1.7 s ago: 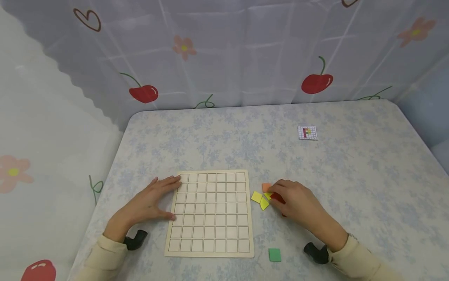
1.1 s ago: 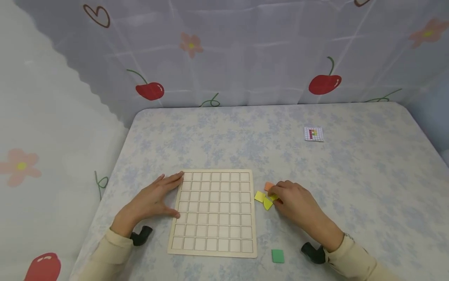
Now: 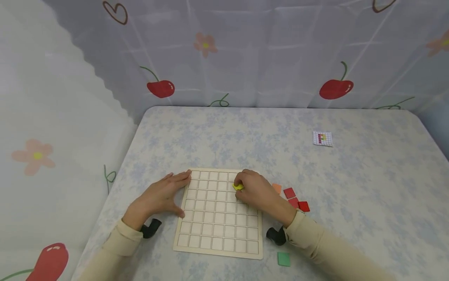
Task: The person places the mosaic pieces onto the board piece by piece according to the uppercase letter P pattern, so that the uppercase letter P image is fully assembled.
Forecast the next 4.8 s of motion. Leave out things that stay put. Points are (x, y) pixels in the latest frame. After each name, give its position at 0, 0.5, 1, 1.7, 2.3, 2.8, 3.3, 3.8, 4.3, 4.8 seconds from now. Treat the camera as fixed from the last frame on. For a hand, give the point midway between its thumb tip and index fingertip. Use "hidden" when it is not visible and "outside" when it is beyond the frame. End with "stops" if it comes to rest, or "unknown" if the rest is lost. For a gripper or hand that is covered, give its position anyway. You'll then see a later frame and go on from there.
orange square tile: (276, 188) (276, 188) (276, 188) (276, 188) (269, 183) (225, 185) stops
right hand: (239, 189) (230, 190) (237, 204) (279, 191) (269, 186) (226, 188) (223, 189) (223, 202) (269, 209) (290, 209)

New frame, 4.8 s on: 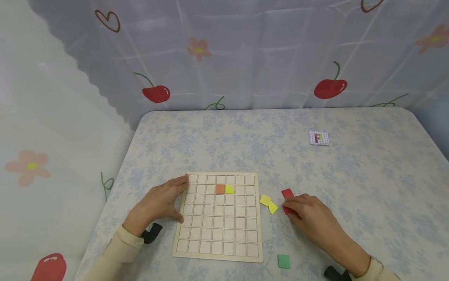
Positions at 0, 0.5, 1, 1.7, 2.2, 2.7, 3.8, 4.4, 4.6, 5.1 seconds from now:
red square tile: (288, 208) (285, 203) (247, 189) (209, 189) stops
red square tile: (303, 207) (303, 207) (303, 207) (303, 207) (303, 207) (303, 207) (304, 209) (298, 203) (287, 200) (236, 201)
right hand: (288, 210) (285, 204) (248, 193) (210, 192) (210, 199) (230, 212) (305, 211) (300, 206) (288, 205) (238, 203)

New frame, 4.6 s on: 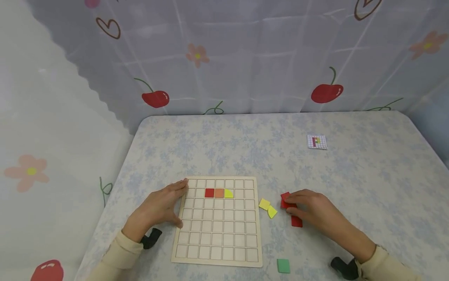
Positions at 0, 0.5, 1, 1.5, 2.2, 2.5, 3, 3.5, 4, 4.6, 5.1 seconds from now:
red square tile: (286, 204) (236, 205) (208, 206) stops
red square tile: (286, 195) (286, 195) (286, 195) (286, 195) (286, 195) (286, 195) (284, 196) (283, 196) (281, 192) (238, 202) (208, 218)
right hand: (287, 208) (237, 207) (211, 210) (210, 208) (216, 221) (239, 226) (282, 207) (286, 198) (284, 194) (241, 204) (213, 221)

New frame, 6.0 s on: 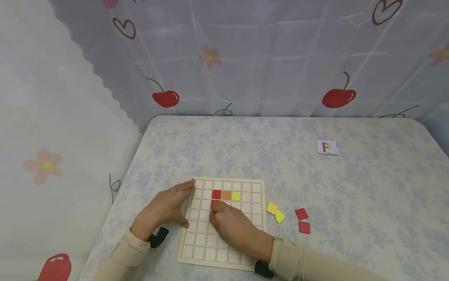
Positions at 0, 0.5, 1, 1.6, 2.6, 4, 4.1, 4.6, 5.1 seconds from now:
red square tile: (302, 214) (302, 214) (302, 214) (302, 214) (266, 211) (210, 226) stops
right hand: (216, 224) (233, 240) (278, 229) (304, 218) (267, 214) (213, 234) (214, 237) (238, 244) (289, 231)

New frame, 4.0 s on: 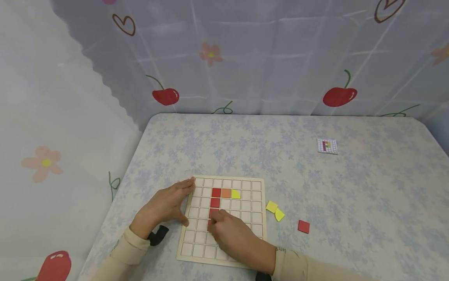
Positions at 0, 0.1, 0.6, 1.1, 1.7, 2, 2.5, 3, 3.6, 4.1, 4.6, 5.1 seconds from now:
red square tile: (304, 226) (304, 226) (304, 226) (303, 225) (303, 224) (281, 221) (230, 236) (212, 242) (209, 238) stops
right hand: (213, 233) (214, 235) (238, 243) (289, 230) (301, 226) (280, 224) (232, 238) (214, 245) (214, 249) (248, 258) (287, 273) (288, 272)

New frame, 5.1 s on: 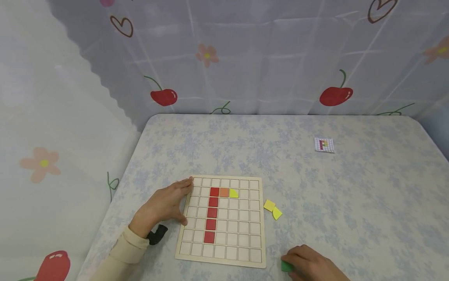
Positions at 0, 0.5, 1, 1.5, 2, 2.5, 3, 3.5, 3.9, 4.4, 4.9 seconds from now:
green square tile: (287, 265) (278, 242) (257, 214) (227, 214) (221, 214) stops
yellow quarter-circle tile: (276, 213) (276, 213) (276, 213) (276, 213) (276, 213) (276, 213) (277, 213) (278, 212) (281, 214) (278, 216) (243, 212)
right hand: (285, 269) (279, 245) (257, 217) (227, 215) (222, 219) (227, 226) (269, 216) (279, 215) (280, 216) (277, 218) (243, 215)

